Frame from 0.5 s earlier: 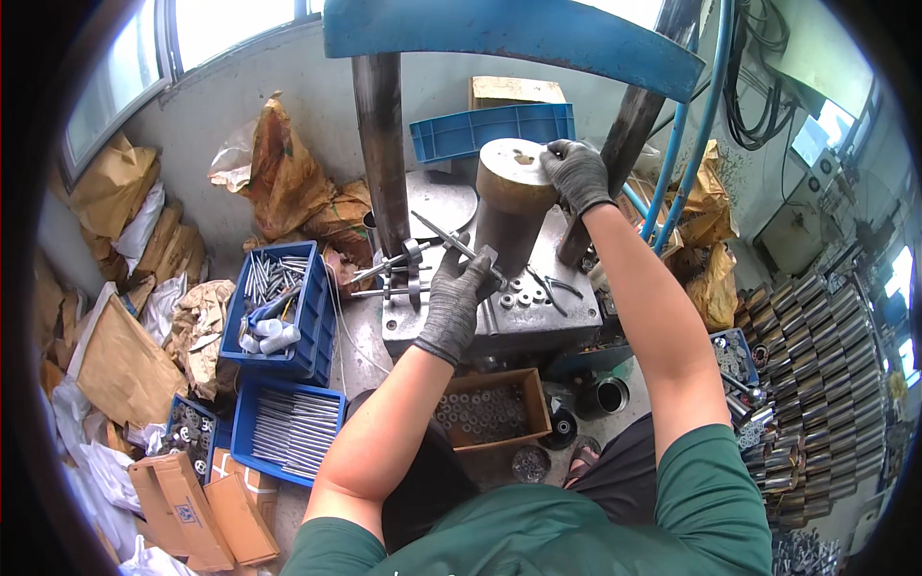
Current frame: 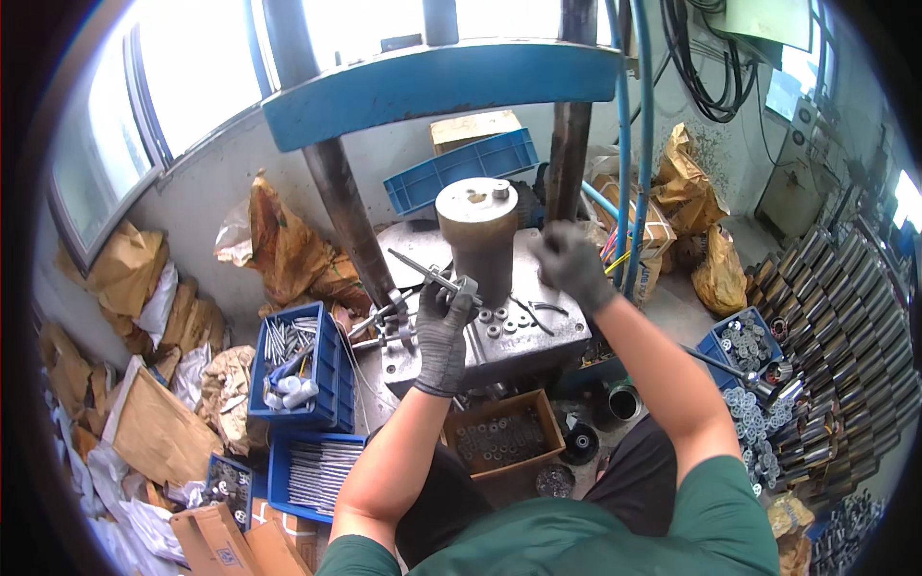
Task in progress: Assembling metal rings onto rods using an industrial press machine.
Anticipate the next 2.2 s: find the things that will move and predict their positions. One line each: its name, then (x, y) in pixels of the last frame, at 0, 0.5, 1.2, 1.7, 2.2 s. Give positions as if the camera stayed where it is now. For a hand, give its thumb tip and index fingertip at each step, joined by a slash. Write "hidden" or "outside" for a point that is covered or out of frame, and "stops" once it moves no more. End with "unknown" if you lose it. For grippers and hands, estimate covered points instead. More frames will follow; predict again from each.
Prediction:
metal rod with ring assembly: (444, 281) (488, 157) (486, 158) (492, 154) (493, 154)
blue press control lever: (716, 364) (716, 364) (716, 364) (678, 356) (672, 368)
left hand: (463, 290)/(448, 273) (503, 168)/(492, 146) (504, 168)/(488, 149) (512, 168)/(495, 150) (514, 169)/(490, 150)
right hand: (532, 247)/(544, 246) (550, 407)/(545, 400) (662, 410)/(656, 395) (705, 411)/(703, 399) (697, 430)/(701, 426)

